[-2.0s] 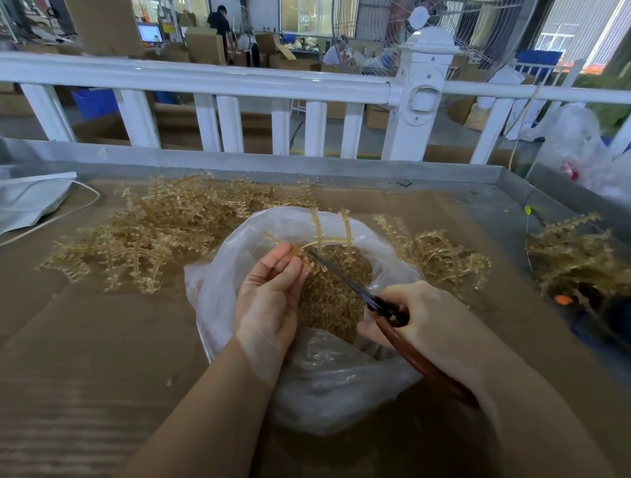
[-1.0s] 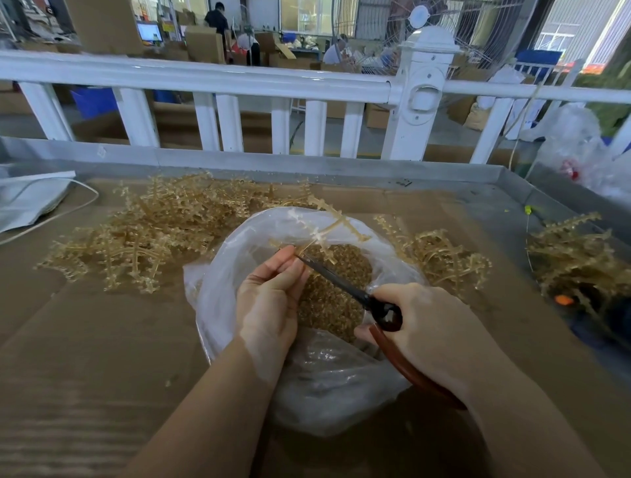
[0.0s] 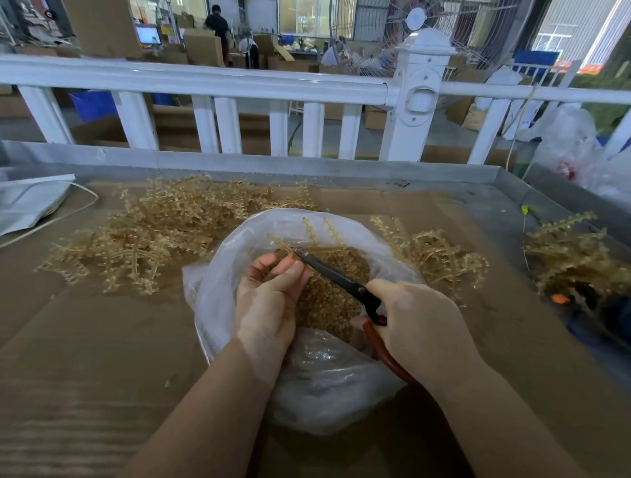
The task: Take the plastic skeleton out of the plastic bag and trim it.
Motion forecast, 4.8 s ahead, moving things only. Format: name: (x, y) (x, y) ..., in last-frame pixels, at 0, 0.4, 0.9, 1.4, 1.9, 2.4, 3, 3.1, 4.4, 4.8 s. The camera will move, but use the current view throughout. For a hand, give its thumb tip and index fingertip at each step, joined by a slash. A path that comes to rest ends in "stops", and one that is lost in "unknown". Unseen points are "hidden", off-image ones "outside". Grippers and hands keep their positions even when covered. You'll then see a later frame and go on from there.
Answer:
red-handled scissors: (368, 300) (361, 299) (369, 283) (366, 268) (364, 247) (367, 246) (418, 218) (430, 212) (355, 258) (352, 273)
golden plastic sprig: (315, 244) (314, 243) (321, 247) (328, 253) (342, 259) (350, 254) (397, 220) (396, 231) hidden hidden
left hand: (298, 266)/(277, 256) (296, 264)/(276, 256) (303, 268)/(289, 256) (310, 273)/(311, 257) (338, 283)/(344, 272) (348, 290)/(358, 275) (341, 280)/(344, 274) (342, 280)/(345, 274) (316, 234)/(319, 238) (221, 212)/(226, 217)
right hand: (347, 309)/(359, 294) (335, 307)/(353, 293) (338, 298)/(354, 287) (346, 276)/(349, 255) (336, 246)/(343, 246) (339, 252)/(348, 248) (401, 218)/(402, 209) (418, 217)/(423, 201) (355, 259)/(348, 242) (345, 280)/(353, 270)

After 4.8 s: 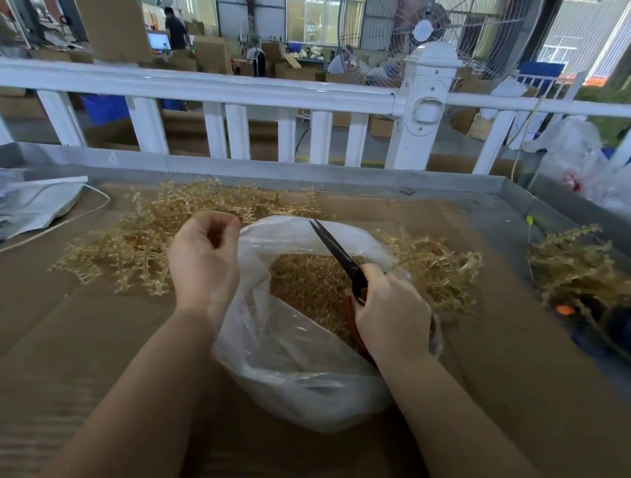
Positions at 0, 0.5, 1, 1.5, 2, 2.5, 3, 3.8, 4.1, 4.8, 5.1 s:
golden plastic sprig: hidden hidden hidden hidden hidden hidden hidden hidden hidden (290, 202) (299, 251)
left hand: (233, 217)/(237, 222) (216, 261)/(227, 234) (200, 238)/(213, 222) (203, 218)/(205, 213) (157, 259)/(164, 222) (226, 211)/(253, 193) (293, 289)/(320, 290) (252, 229)/(238, 194) (259, 260)/(255, 228) (302, 242)/(282, 232) (283, 290)/(296, 262)
right hand: (351, 287)/(360, 276) (351, 291)/(359, 276) (353, 291)/(360, 278) (349, 286)/(357, 277) (352, 291)/(359, 280) (349, 290)/(357, 275) (351, 288)/(358, 270) (348, 284)/(359, 267) (348, 284)/(359, 267) (347, 284)/(360, 264) (348, 284)/(361, 261)

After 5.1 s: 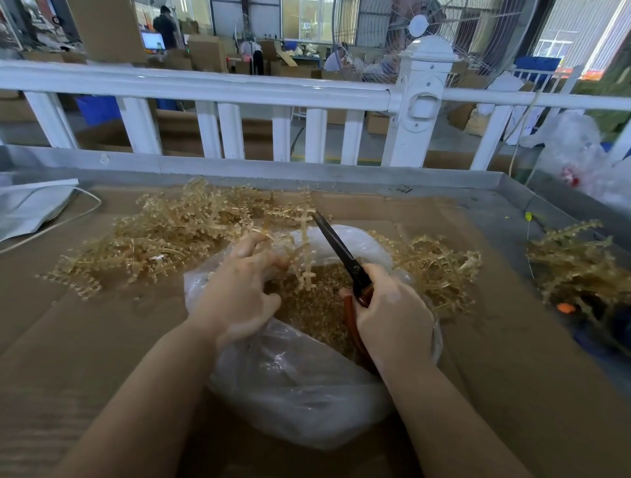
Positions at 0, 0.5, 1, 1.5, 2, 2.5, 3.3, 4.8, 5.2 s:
red-handled scissors: (361, 280) (361, 280) (360, 280) (361, 280) (365, 283) (362, 286) (359, 296) (354, 301) (355, 301)
golden plastic sprig: (294, 252) (293, 273) (311, 275) (316, 277) (314, 271) (308, 272) (303, 269) (301, 275) (300, 275)
left hand: (278, 292)/(291, 264) (301, 264)/(284, 283) (293, 279)/(300, 250) (310, 270)/(311, 261) (312, 265)/(304, 262) (304, 269)/(290, 264) (299, 260)/(282, 247) (302, 266)/(285, 252) (301, 266)/(286, 254)
right hand: (344, 285)/(357, 262) (345, 286)/(357, 263) (344, 289)/(353, 262) (343, 288)/(353, 268) (337, 288)/(350, 284) (333, 290)/(348, 289) (330, 300)/(341, 293) (321, 305)/(349, 315) (323, 310)/(348, 316)

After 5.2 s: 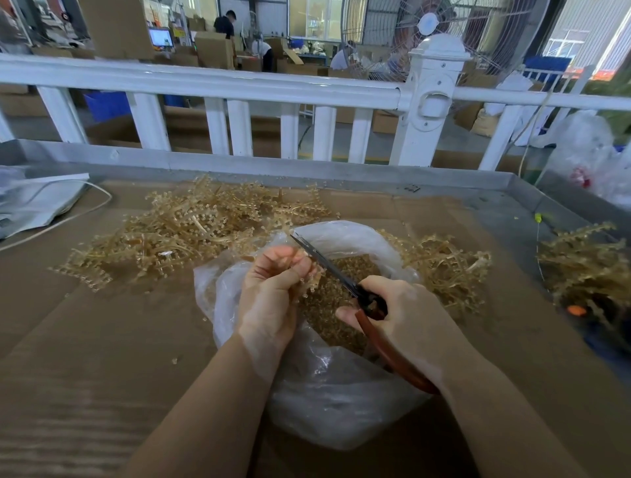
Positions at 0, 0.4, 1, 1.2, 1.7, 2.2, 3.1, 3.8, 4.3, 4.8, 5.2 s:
red-handled scissors: (366, 299) (367, 300) (366, 300) (362, 297) (355, 296) (353, 295) (357, 296) (361, 295) (358, 294) (354, 295) (350, 291)
left hand: (311, 263)/(297, 250) (309, 257)/(297, 253) (307, 262)/(299, 255) (312, 263)/(303, 253) (313, 266)/(303, 257) (312, 267)/(304, 257) (309, 254)/(309, 261) (318, 261)/(318, 265) (313, 259)/(314, 247) (308, 255)/(314, 255) (310, 260)/(319, 255)
right hand: (333, 307)/(359, 314) (335, 309)/(358, 310) (335, 308)/(355, 304) (332, 304)/(353, 304) (323, 300)/(355, 311) (320, 297)/(353, 309) (325, 303)/(347, 306) (330, 300)/(358, 308) (327, 298)/(351, 308) (322, 301)/(349, 306) (319, 297)/(342, 299)

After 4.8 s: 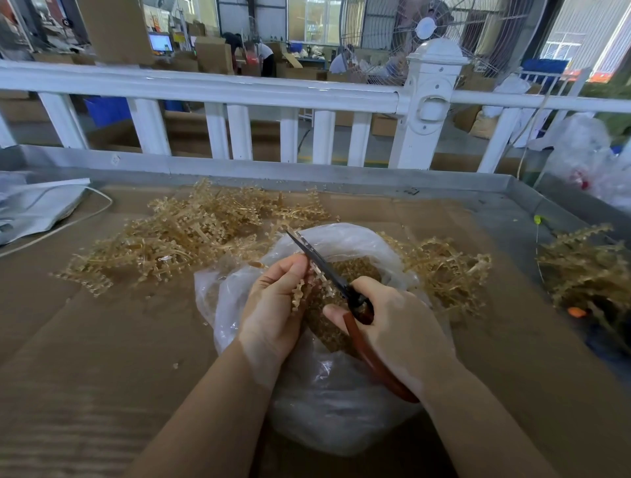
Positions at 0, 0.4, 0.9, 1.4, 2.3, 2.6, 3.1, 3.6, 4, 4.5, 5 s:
red-handled scissors: (354, 299) (350, 295) (347, 296) (349, 297) (356, 296) (364, 292) (361, 271) (380, 261) (389, 256) (377, 265) (372, 259)
golden plastic sprig: (310, 280) (311, 280) (311, 282) (313, 283) (320, 286) (318, 276) (327, 273) (331, 269) stops
left hand: (308, 259)/(314, 259) (310, 264)/(318, 258) (309, 263)/(319, 259) (313, 264)/(323, 262) (325, 272)/(330, 275) (319, 265)/(323, 273) (321, 268)/(328, 252) (328, 278)/(330, 256) (322, 273)/(307, 241) (325, 276)/(314, 254) (325, 278)/(309, 272)
right hand: (322, 305)/(349, 309) (319, 300)/(342, 302) (314, 297)/(340, 305) (317, 296)/(344, 306) (323, 291)/(346, 307) (333, 287)/(359, 306) (331, 287)/(340, 270) (357, 283)/(358, 262) (369, 278)/(368, 256) (364, 281)/(359, 266) (351, 271)/(351, 255)

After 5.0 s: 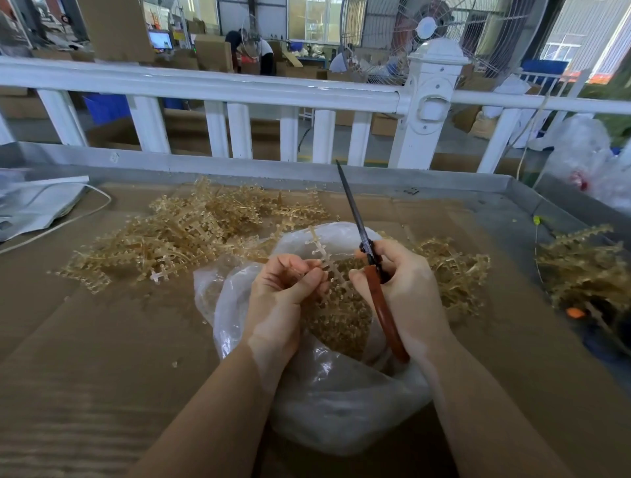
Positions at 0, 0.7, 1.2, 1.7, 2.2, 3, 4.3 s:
red-handled scissors: (372, 258) (381, 250) (385, 251) (389, 253) (380, 254) (386, 262) (318, 255)
golden plastic sprig: (332, 266) (342, 259) (338, 260) (342, 258) (354, 257) (338, 250) (286, 266)
left hand: (325, 278)/(309, 271) (313, 246)/(328, 243) (262, 271)/(260, 241) (271, 251)/(245, 225) (340, 247)/(354, 241) (325, 256)/(326, 257) (356, 315)/(364, 305)
right hand: (351, 270)/(351, 255) (362, 259)/(362, 242) (369, 257)/(370, 243) (373, 260)/(372, 248) (360, 265)/(361, 246) (356, 258)/(362, 264) (294, 271)/(304, 263)

